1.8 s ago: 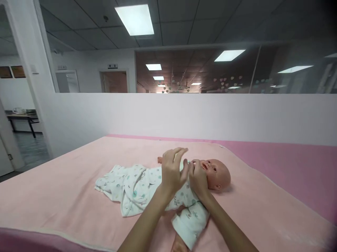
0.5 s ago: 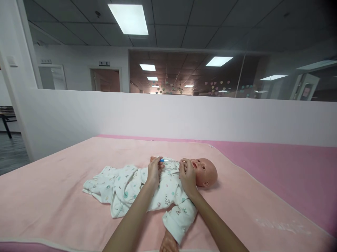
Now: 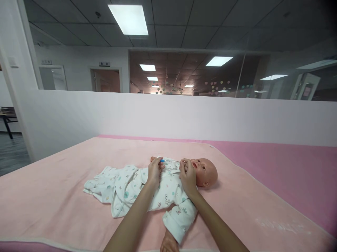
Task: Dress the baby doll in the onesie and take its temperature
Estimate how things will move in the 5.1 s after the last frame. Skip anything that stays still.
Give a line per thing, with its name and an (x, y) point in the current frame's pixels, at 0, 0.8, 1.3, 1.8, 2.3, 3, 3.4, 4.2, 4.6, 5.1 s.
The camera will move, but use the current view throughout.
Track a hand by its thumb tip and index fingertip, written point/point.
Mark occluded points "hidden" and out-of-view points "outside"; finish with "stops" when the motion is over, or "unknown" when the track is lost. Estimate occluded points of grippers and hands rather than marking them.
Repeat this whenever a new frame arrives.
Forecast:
thermometer in clear case with blue cap: (171, 161) (230, 222) (212, 201) (219, 213) stops
left hand: (161, 158)/(163, 158) (174, 173)/(177, 176) (173, 174)/(175, 174) (179, 169)/(182, 171) (178, 167)/(178, 169) (180, 172)/(181, 169) (180, 172)/(180, 166) (180, 172)/(181, 165) (180, 172)/(180, 167) (178, 172)/(177, 172)
right hand: (182, 163)/(180, 163) (243, 235)/(248, 240) (210, 199)/(209, 204) (185, 174)/(182, 175) (182, 173)/(177, 171) (183, 172)/(178, 171) (183, 172)/(178, 170) (183, 173)/(178, 169) (183, 173)/(180, 173) (183, 174)/(180, 168)

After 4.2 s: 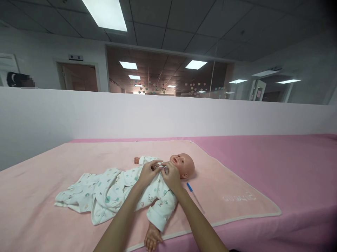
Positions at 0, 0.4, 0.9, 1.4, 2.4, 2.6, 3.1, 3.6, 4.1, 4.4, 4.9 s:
left hand: (162, 167)/(163, 161) (162, 167)/(162, 164) (160, 168)/(159, 168) (159, 169)/(163, 169) (158, 179)/(160, 168) (156, 176)/(157, 167) (155, 175)/(156, 167) (154, 175)/(156, 168) (152, 175)/(155, 165) (151, 176)/(155, 166) (151, 174)/(156, 169)

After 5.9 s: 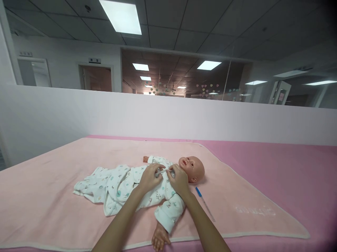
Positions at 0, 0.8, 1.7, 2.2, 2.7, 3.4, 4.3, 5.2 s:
left hand: (159, 175)/(165, 169) (159, 175)/(164, 169) (161, 173)/(164, 170) (157, 171)/(161, 172) (153, 180)/(154, 175) (148, 181)/(149, 179) (146, 178)/(148, 178) (148, 177)/(148, 180)
right hand: (169, 170)/(170, 172) (169, 171)/(170, 172) (169, 171)/(169, 172) (170, 170)/(169, 171) (162, 176)/(157, 174) (155, 174)/(152, 175) stops

